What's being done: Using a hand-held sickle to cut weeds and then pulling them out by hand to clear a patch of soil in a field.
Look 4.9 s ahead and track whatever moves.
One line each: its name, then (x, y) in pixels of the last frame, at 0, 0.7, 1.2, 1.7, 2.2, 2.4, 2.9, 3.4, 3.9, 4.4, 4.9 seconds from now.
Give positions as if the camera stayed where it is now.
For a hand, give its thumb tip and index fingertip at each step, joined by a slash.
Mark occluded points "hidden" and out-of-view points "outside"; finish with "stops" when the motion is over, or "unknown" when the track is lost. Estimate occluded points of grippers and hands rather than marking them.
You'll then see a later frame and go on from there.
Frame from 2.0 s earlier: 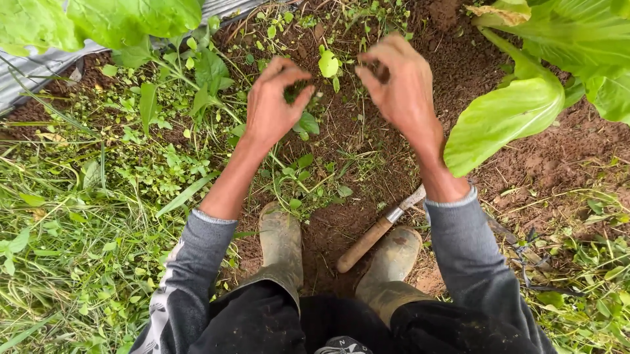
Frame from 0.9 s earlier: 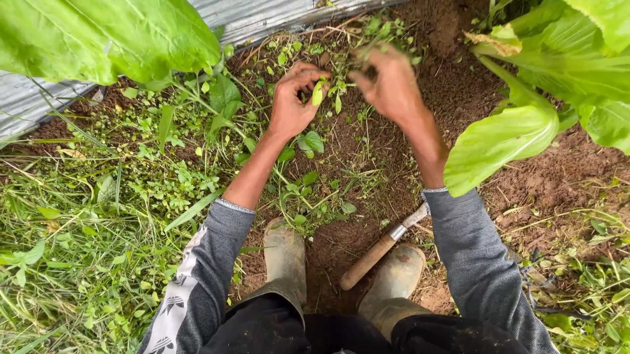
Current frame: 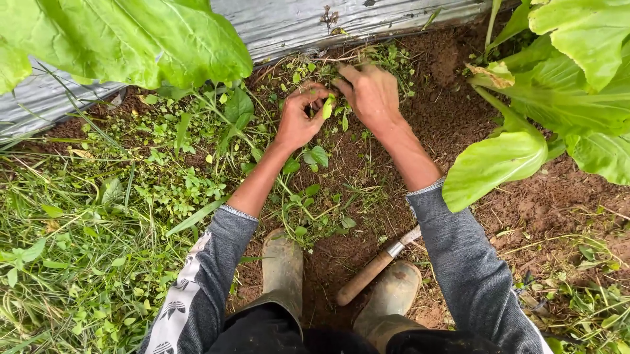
tall broad-leaved weed: (222, 116) (222, 116) (222, 116) (222, 116) (222, 116) (222, 116) (222, 116) (222, 116) (230, 138) (230, 132) (230, 132)
left hand: (330, 107)/(332, 95) (330, 105)/(332, 95) (327, 111)/(330, 96) (329, 114)/(331, 107) (324, 118)/(327, 112) (324, 116)/(330, 97) (326, 114)/(335, 94) (325, 138)/(329, 116) (320, 196)/(328, 196) (347, 189)/(354, 171) (339, 174)/(344, 162)
right hand: (335, 75)/(338, 71) (369, 65)/(371, 67) (384, 141)/(380, 153) (381, 172)/(371, 153) (339, 114)/(344, 105) (342, 110)/(342, 107) (332, 133)/(333, 131) (366, 170)/(362, 157) (365, 154)/(361, 152) (393, 67)/(413, 47) (387, 76)/(393, 66)

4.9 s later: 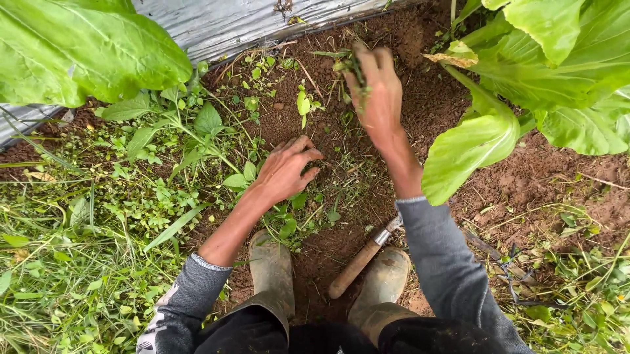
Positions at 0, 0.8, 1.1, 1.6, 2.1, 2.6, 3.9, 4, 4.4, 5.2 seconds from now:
sickle with wooden handle: (383, 236) (383, 236) (383, 236) (383, 236) (383, 236) (383, 236) (383, 236) (383, 236) (383, 235) (394, 252)
clump of loose weeds and grass: hidden hidden hidden hidden hidden hidden (338, 193) (341, 192) (346, 194) (360, 185)
left hand: (317, 171)/(321, 158) (312, 169)/(316, 161) (311, 170)/(315, 161) (311, 169)/(315, 161) (309, 169)/(312, 165) (358, 182)/(360, 148) (325, 220)/(324, 198) (336, 223)/(329, 191) (322, 227)/(339, 212) (347, 189)/(356, 188)
right hand: (353, 65)/(358, 53) (367, 102)/(369, 102) (349, 94)/(350, 89) (340, 96)/(342, 107) (338, 150)/(343, 160) (338, 184)/(342, 166) (350, 195)/(351, 189) (357, 199)/(359, 194) (360, 241)/(380, 241) (376, 269)/(370, 267)

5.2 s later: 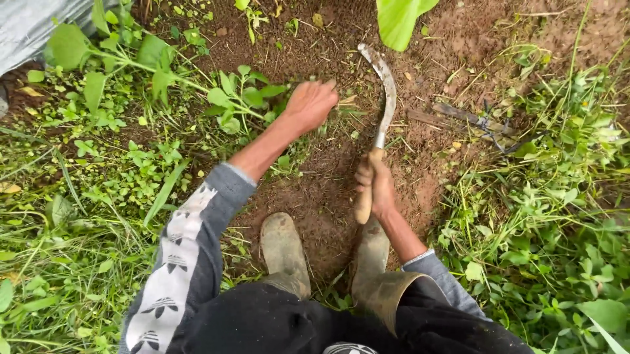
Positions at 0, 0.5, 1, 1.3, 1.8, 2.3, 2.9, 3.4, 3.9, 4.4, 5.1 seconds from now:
sickle with wooden handle: (381, 136) (330, 127) (303, 116) (286, 100) (310, 51) (302, 48) (317, 70) (260, 99) (251, 66) (255, 109) (233, 93)
clump of loose weeds and grass: (330, 106) (276, 150) (209, 141) (220, 139) (233, 143) (233, 143) (229, 147) (230, 150) (228, 148) (229, 151) (223, 159)
tall broad-leaved weed: (153, 71) (153, 71) (41, 130) (12, 186) (41, 184) stops
left hand: (317, 103)/(325, 100) (249, 181)/(263, 132) (185, 169)/(163, 144) (192, 173)/(170, 147) (193, 32)/outside (167, 13)/outside (185, 94)/(180, 97) (197, 150)/(195, 154) (204, 158)/(203, 164) (204, 163)/(209, 168) (196, 186)/(200, 193)
right hand: (370, 155)/(365, 157) (326, 162)/(325, 154) (292, 165)/(300, 166) (276, 151)/(283, 146) (293, 106)/(297, 104) (293, 98)/(299, 95) (306, 112)/(309, 112) (274, 138)/(274, 136) (262, 126)/(262, 122) (275, 146)/(275, 143) (251, 146)/(249, 141)

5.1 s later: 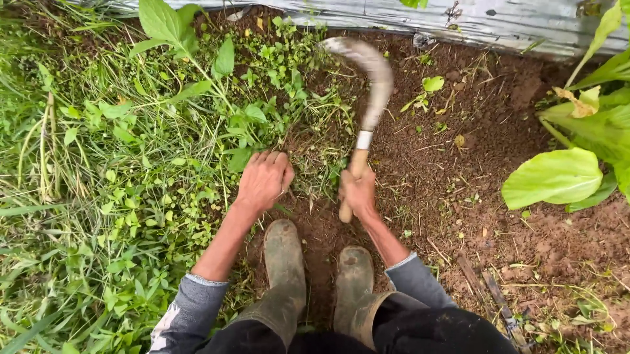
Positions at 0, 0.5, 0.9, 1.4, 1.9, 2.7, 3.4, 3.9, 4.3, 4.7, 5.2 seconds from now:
sickle with wooden handle: (366, 134) (383, 137) (355, 134) (371, 125) (390, 131) (359, 159) (414, 143) (404, 146) (424, 148) (404, 153) (411, 149)
clump of loose weeds and grass: (315, 165) (317, 165) (317, 165) (318, 162) (321, 161) (313, 153) (320, 163) (333, 167) (336, 183) (342, 189) (343, 188)
left hand: (287, 166)/(282, 172) (287, 170)/(285, 175) (289, 170)/(287, 175) (291, 171)/(287, 175) (288, 171)/(285, 175) (279, 159)/(273, 162) (345, 127)/(336, 67) (332, 200)/(321, 171) (312, 201)/(324, 185) (331, 212)/(339, 201) (330, 210)/(339, 197)
right hand: (343, 176)/(345, 171) (352, 177)/(354, 173) (346, 173)/(348, 170) (352, 170)/(353, 166) (364, 175)/(367, 172) (352, 199)/(353, 195) (400, 188)/(404, 177) (399, 186)/(390, 183) (411, 190)/(410, 191) (413, 177)/(403, 197) (409, 186)/(398, 210)

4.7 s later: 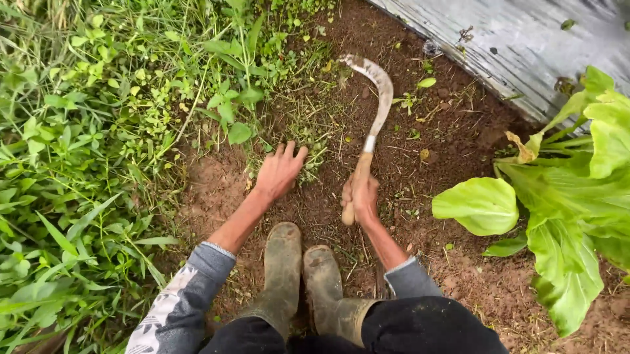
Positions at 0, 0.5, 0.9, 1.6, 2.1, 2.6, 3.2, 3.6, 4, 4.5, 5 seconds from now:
sickle with wooden handle: (372, 139) (378, 138) (353, 161) (321, 187) (382, 128) (373, 133) (363, 123) (326, 147) (331, 159) (337, 139) (314, 160)
clump of loose weeds and grass: (305, 146) (306, 149) (305, 152) (296, 157) (294, 151) (295, 144) (293, 149) (291, 147) (292, 149) (293, 146) (286, 141)
left hand: (286, 167)/(298, 159) (286, 167)/(299, 159) (287, 171)/(300, 158) (278, 162)/(292, 144) (270, 166)/(286, 144) (271, 166)/(286, 146) (273, 167)/(286, 148) (277, 166)/(285, 147) (277, 163)/(285, 148) (278, 165)/(286, 149) (271, 165)/(282, 138)
right hand: (369, 163)/(354, 179) (363, 169)/(344, 189) (355, 182)/(343, 200) (334, 201)/(329, 225) (359, 154)/(345, 169) (359, 156)/(345, 170) (348, 150)/(334, 169) (331, 172)/(322, 195) (334, 181)/(323, 200) (331, 170)/(323, 188) (317, 192)/(314, 211)

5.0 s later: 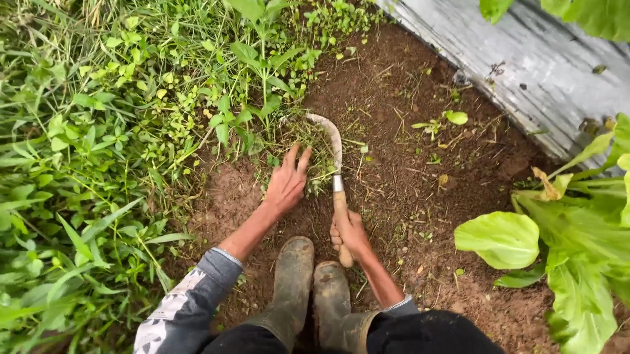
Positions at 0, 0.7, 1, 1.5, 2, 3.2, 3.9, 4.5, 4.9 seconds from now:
sickle with wooden handle: (338, 179) (351, 199) (342, 203) (373, 186) (381, 202) (309, 197) (334, 159) (320, 157) (345, 140)
clump of loose weeds and grass: (311, 157) (315, 184) (307, 189) (308, 187) (338, 188) (280, 174) (292, 143) stops
left hand: (292, 179)/(305, 154) (292, 183)/(309, 168) (280, 191)/(292, 174) (283, 195)/(300, 168) (315, 193)/(337, 169) (265, 183)/(270, 148) (273, 164)/(280, 123) (280, 170)/(278, 130) (282, 170)/(278, 133)
right hand: (338, 211)/(333, 230) (355, 221)/(346, 239) (348, 220)/(340, 242) (364, 213)/(354, 229) (381, 218)/(364, 238) (320, 224)/(322, 237) (325, 198)/(329, 203) (310, 190)/(310, 194) (317, 179)/(320, 183)

